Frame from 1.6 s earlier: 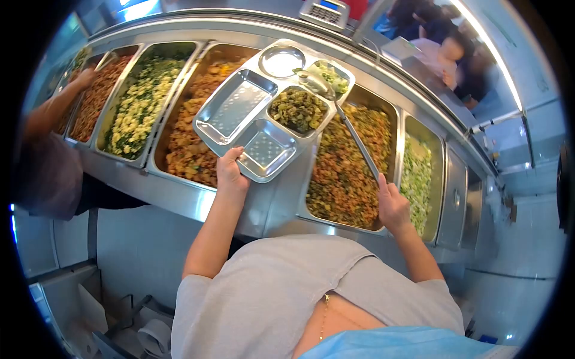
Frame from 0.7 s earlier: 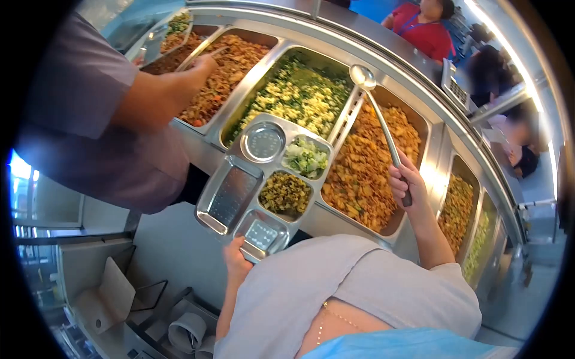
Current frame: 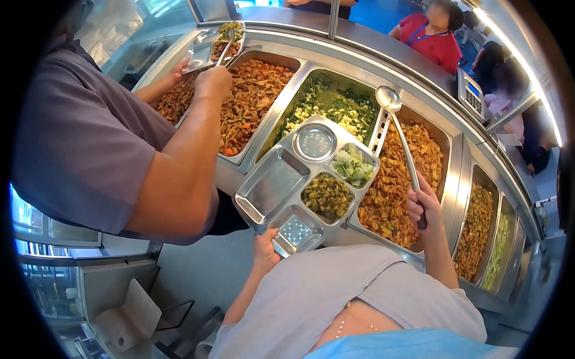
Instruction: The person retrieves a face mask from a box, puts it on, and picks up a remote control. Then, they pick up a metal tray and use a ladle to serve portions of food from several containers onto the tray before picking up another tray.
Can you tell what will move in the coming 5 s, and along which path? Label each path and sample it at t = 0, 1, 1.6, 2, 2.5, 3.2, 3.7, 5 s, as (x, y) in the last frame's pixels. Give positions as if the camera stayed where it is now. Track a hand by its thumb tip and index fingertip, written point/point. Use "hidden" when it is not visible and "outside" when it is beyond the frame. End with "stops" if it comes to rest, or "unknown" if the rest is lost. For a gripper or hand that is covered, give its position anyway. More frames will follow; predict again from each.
steel compartment tray: (305, 184) (300, 183) (286, 177) (265, 164) (223, 149) (186, 89) (207, 63) (220, 40)
long steel ladle with dark grip: (405, 153) (391, 147) (318, 82) (279, 78) (273, 81) (275, 80) (234, 59) (212, 70)
left hand: (276, 233)/(277, 224) (278, 234)/(276, 224) (259, 226)/(259, 213) (240, 209)/(241, 198) (207, 199)/(207, 192) (170, 113)/(175, 111) (190, 77)/(197, 79) (199, 48)/(208, 48)
right hand: (419, 189)/(415, 169) (406, 180)/(402, 161) (347, 104)/(336, 90) (294, 86)/(293, 83) (278, 84)/(276, 83) (285, 84)/(282, 84) (237, 66)/(242, 62) (189, 96)/(208, 83)

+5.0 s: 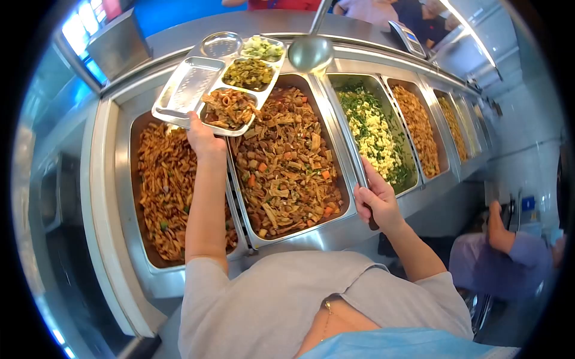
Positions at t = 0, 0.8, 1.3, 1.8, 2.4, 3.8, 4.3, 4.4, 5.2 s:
steel compartment tray: (221, 83) (211, 67) (219, 55) (234, 39) (241, 10) hidden hidden hidden hidden
steel compartment tray: hidden hidden hidden hidden hidden (483, 320) (476, 316) (477, 316) (490, 306)
long steel ladle with dark grip: (349, 139) (310, 126) (263, 98) (328, 145) (338, 183) (454, 318) (453, 318) (456, 317) (471, 297)
left hand: (189, 111)/(198, 105) (180, 90)/(191, 87) (189, 74)/(200, 73) (201, 50)/(210, 55) (210, 22)/(213, 26) (483, 302)/(482, 301) (469, 309)/(468, 305) (469, 308)/(468, 304) (489, 298)/(490, 294)
right hand: (362, 192)/(359, 160) (328, 159)/(323, 144) (295, 149)/(291, 119) (341, 204)/(344, 178) (357, 240)/(351, 215) (447, 329)/(447, 323) (446, 329)/(447, 323) (448, 329)/(449, 323) (465, 311)/(465, 304)

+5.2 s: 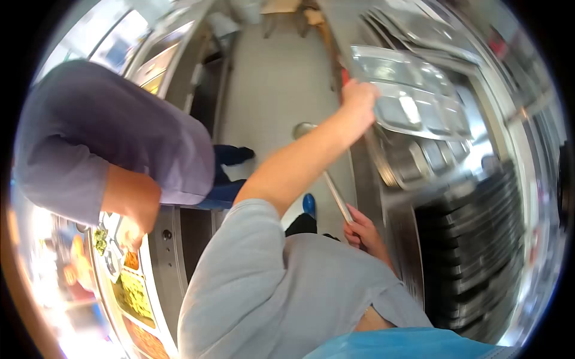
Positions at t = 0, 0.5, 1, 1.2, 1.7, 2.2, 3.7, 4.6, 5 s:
steel compartment tray: (411, 92) outside (132, 87) (126, 124) (110, 145) (112, 162) (91, 165) (94, 157) (106, 201)
long steel ladle with dark grip: (331, 184) (281, 78) (169, 57) (147, 68) (125, 91) (111, 124) (100, 125) (101, 127) (96, 163)
left hand: (376, 91)/(368, 79) (236, 14)/(243, 7) (135, 120)/(136, 120) (135, 143)/(136, 143) (121, 151)/(122, 153) (121, 153)/(124, 154) (102, 179)/(105, 181) (106, 176)/(109, 175) (123, 204)/(123, 206)
right hand: (350, 226)/(342, 207) (294, 97)/(294, 89) (184, 53)/(179, 53) (164, 59)/(156, 61) (138, 79)/(132, 82) (117, 115)/(118, 117) (105, 113)/(104, 119) (113, 103)/(105, 112) (106, 143)/(100, 149)

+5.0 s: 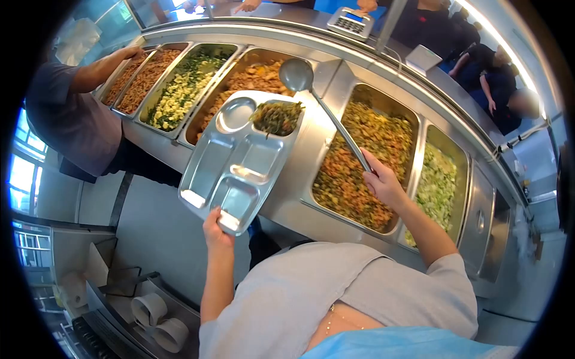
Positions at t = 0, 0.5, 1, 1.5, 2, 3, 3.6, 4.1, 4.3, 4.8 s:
steel compartment tray: (241, 160) (156, 150) (151, 145) (148, 128) (158, 109) (162, 94) (146, 125) (148, 122) (151, 109) (154, 96)
long steel ladle with dark grip: (340, 128) (207, 59) (186, 73) (185, 75) (186, 61) (190, 85) (191, 67) (176, 72) (172, 66) (175, 93)
left hand: (219, 211)/(221, 206) (140, 193)/(143, 187) (133, 181)/(139, 179) (128, 158)/(135, 157) (143, 132)/(151, 130) (146, 118)/(154, 116) (125, 155)/(129, 153) (128, 153)/(132, 149) (133, 137)/(136, 135) (140, 119)/(143, 117)
right hand: (366, 175)/(363, 150) (219, 69)/(219, 61) (192, 77)/(191, 78) (191, 77)/(190, 76) (194, 63)/(193, 62) (211, 108)/(198, 93) (195, 80)/(198, 73) (180, 78)/(181, 75) (174, 74)/(181, 69) (187, 113)/(180, 98)

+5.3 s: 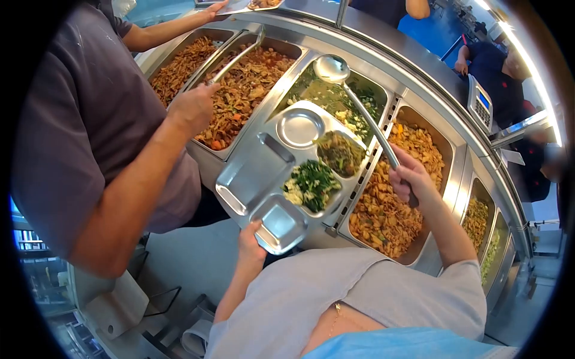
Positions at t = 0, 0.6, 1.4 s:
steel compartment tray: (291, 173) (280, 172) (278, 175)
long steel ladle with dark grip: (372, 126) (276, 58) (271, 62)
left hand: (259, 221)/(263, 213) (250, 226)/(246, 211) (249, 236)/(251, 224)
right hand: (399, 167)/(389, 145) (286, 71)/(286, 71) (282, 69)/(277, 65)

